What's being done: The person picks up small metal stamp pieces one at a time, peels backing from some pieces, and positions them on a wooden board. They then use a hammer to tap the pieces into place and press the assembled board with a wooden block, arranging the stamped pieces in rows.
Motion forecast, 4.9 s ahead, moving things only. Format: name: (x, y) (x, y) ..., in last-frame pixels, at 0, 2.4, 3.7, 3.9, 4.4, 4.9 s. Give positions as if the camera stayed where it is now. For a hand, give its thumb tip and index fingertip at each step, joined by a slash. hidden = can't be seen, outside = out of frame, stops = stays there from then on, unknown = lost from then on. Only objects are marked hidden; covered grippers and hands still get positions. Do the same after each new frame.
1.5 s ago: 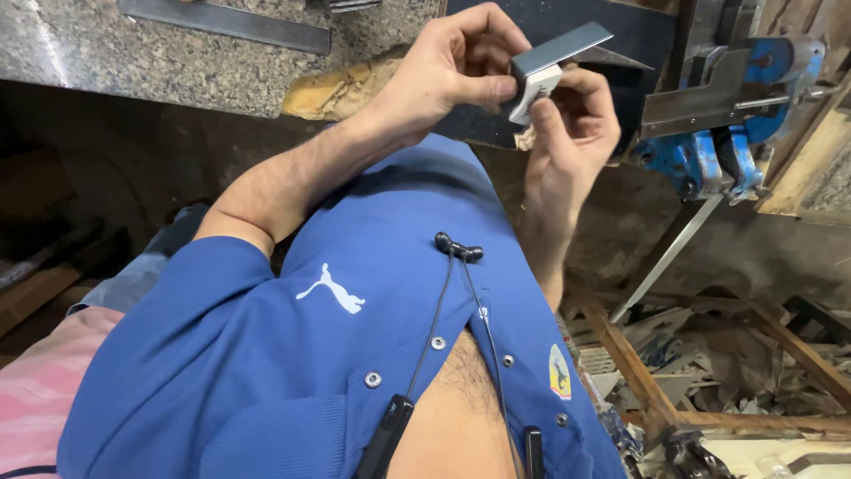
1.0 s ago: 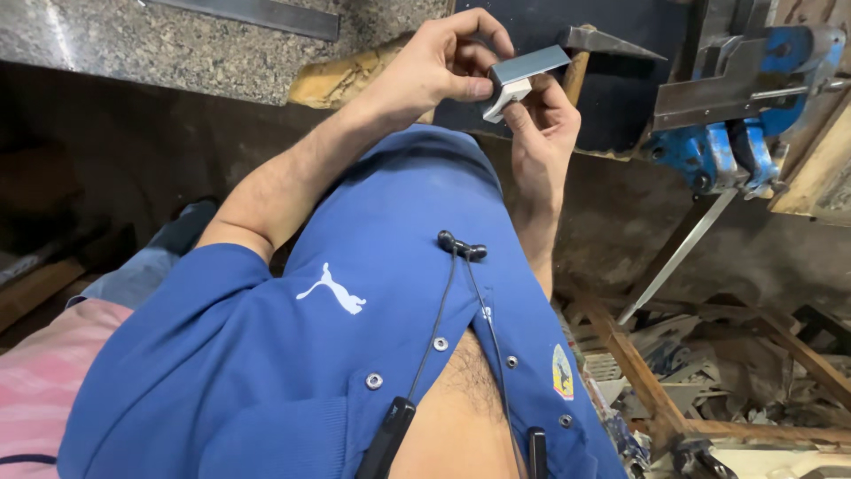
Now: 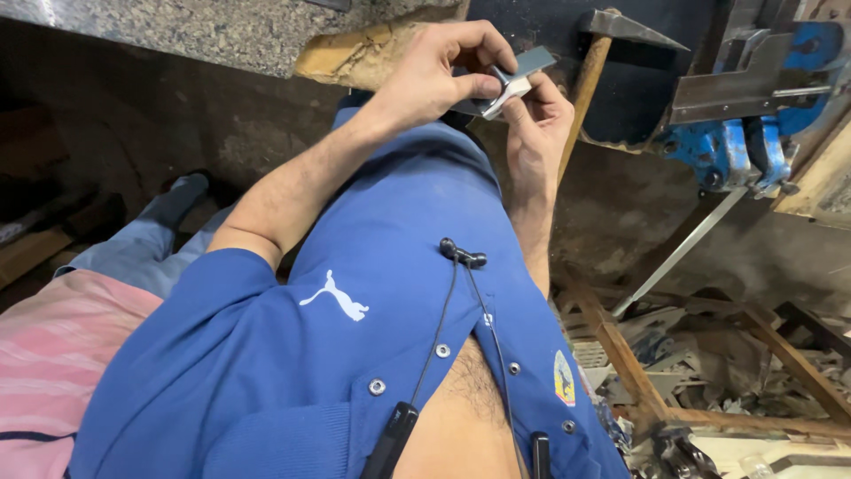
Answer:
bent steel strip: (527, 64) hidden hidden (513, 18) (523, 21) (514, 12)
small block with white 'green' label: (507, 94) (617, 19) stops
wooden-handled hammer: (588, 80) (555, 59) (562, 42) (591, 85) (563, 57) (548, 67)
right hand: (508, 97)/(509, 80) (512, 139)/(562, 109) (519, 137)/(567, 101) (528, 144)/(587, 121) (518, 147)/(564, 118) (512, 145)/(558, 114)

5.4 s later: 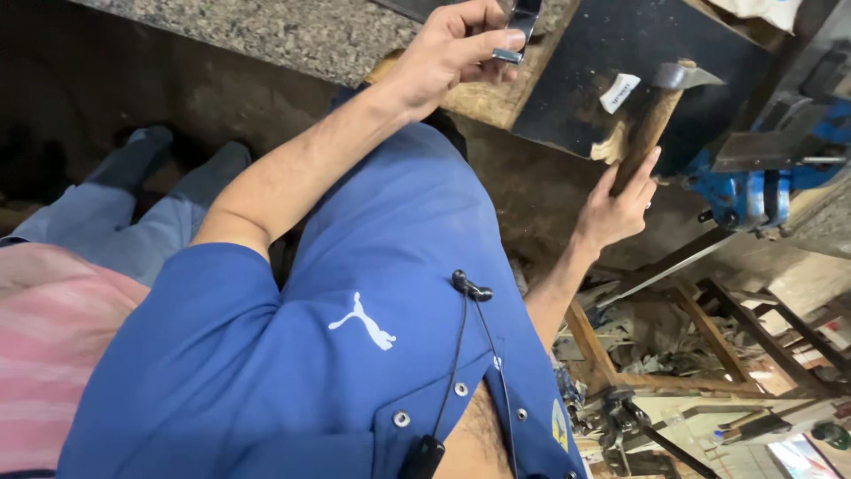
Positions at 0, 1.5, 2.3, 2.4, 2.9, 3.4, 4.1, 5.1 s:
bent steel strip: (519, 29) (675, 114) (694, 89) (698, 86) (678, 97) (641, 122) (599, 208) hidden
small block with white 'green' label: (618, 92) (624, 139) (629, 108) (632, 104) (627, 125) (619, 165) (604, 212) (603, 250)
wooden-handled hammer: (656, 120) (697, 128) stops
left hand: (514, 38)/(502, 47) (622, 138)/(618, 114) (624, 122)/(652, 78) (626, 120)/(656, 74) (618, 130)/(638, 95) (594, 146)/(599, 131) (594, 176)/(632, 153) (586, 245)/(614, 251)
right hand: (618, 160)/(661, 149) (633, 149)/(656, 135) (631, 120)/(652, 112) (621, 125)/(655, 107) (586, 137)/(661, 120) (596, 168)/(645, 155) (591, 220)/(621, 197) (599, 255)/(618, 235)

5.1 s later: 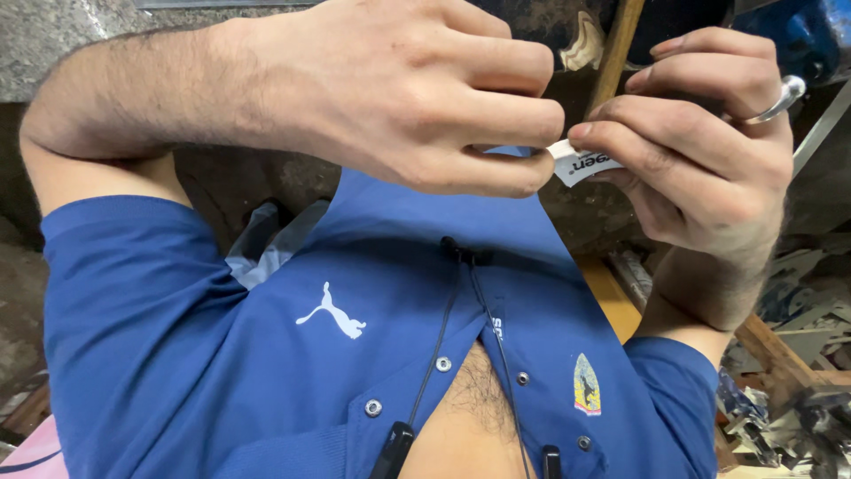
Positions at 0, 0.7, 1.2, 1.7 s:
bent steel strip: hidden hidden (519, 57) (552, 47)
small block with white 'green' label: (582, 162) (583, 114) (543, 27) (577, 14)
left hand: (499, 149)/(525, 139) (466, 107)/(527, 100) (488, 52)/(504, 47) (530, 48)/(546, 33)
right hand: (566, 168)/(574, 129) (584, 119)/(570, 87) (557, 30)/(536, 16) (595, 6)/outside

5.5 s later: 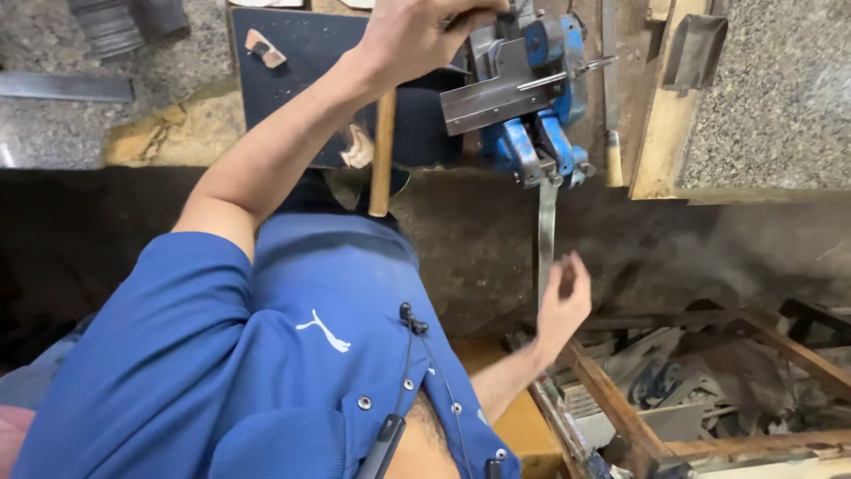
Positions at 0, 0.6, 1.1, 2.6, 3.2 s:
bent steel strip: hidden (308, 91) (231, 93) (165, 68) (190, 90)
small block with white 'green' label: (265, 49) (265, 49) (265, 49) (238, 97) (263, 124)
left hand: (474, 28)/(483, 18) (266, 103)/(274, 58) (186, 79)/(215, 63) (130, 84)/(173, 88) (155, 116)/(193, 112)
right hand: (552, 268)/(568, 256) (318, 122)/(312, 105) (241, 59)/(239, 22) (218, 115)/(199, 80) (219, 137)/(199, 103)

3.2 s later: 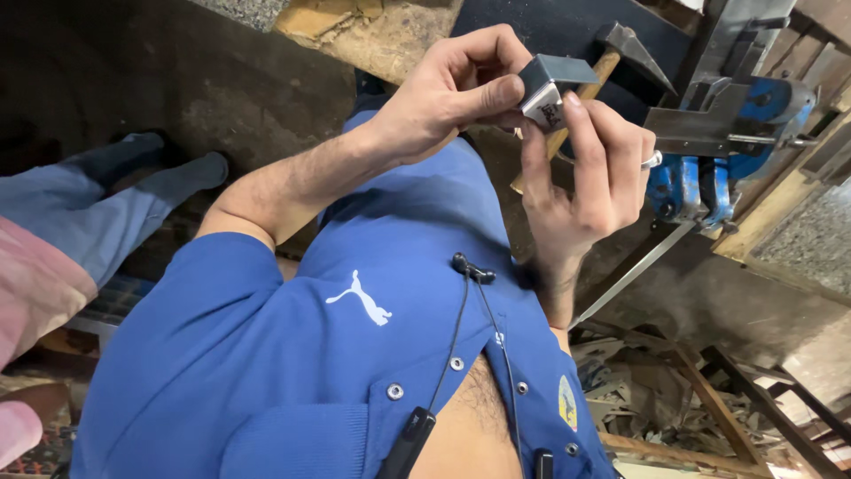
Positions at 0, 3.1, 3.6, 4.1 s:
small block with white 'green' label: (544, 108) (517, 67) stops
long steel lever of the blue bender: (632, 274) (566, 271) (576, 282) (636, 271)
right hand: (529, 119)/(569, 97) (555, 319)/(560, 327) (565, 326)/(572, 329) (693, 242)/(714, 230)

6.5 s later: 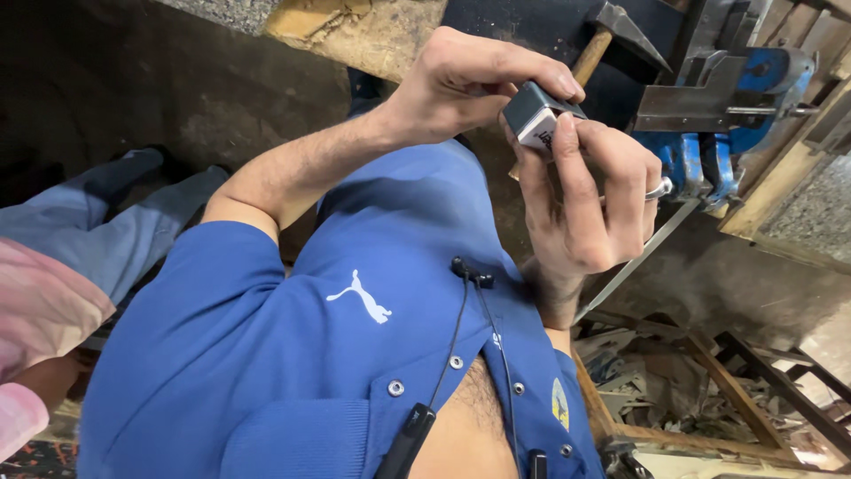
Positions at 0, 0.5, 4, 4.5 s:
bent steel strip: (539, 101) (510, 15) hidden hidden
small block with white 'green' label: (539, 130) (540, 56) (441, 66) (441, 66)
long steel lever of the blue bender: (641, 261) (641, 261) (571, 261) (573, 271)
left hand: (513, 99)/(559, 83) (499, 54)/outside unknown
right hand: (528, 126)/(560, 112) (536, 60)/(554, 46) (572, 316)/(579, 325) (564, 317)/(572, 321)

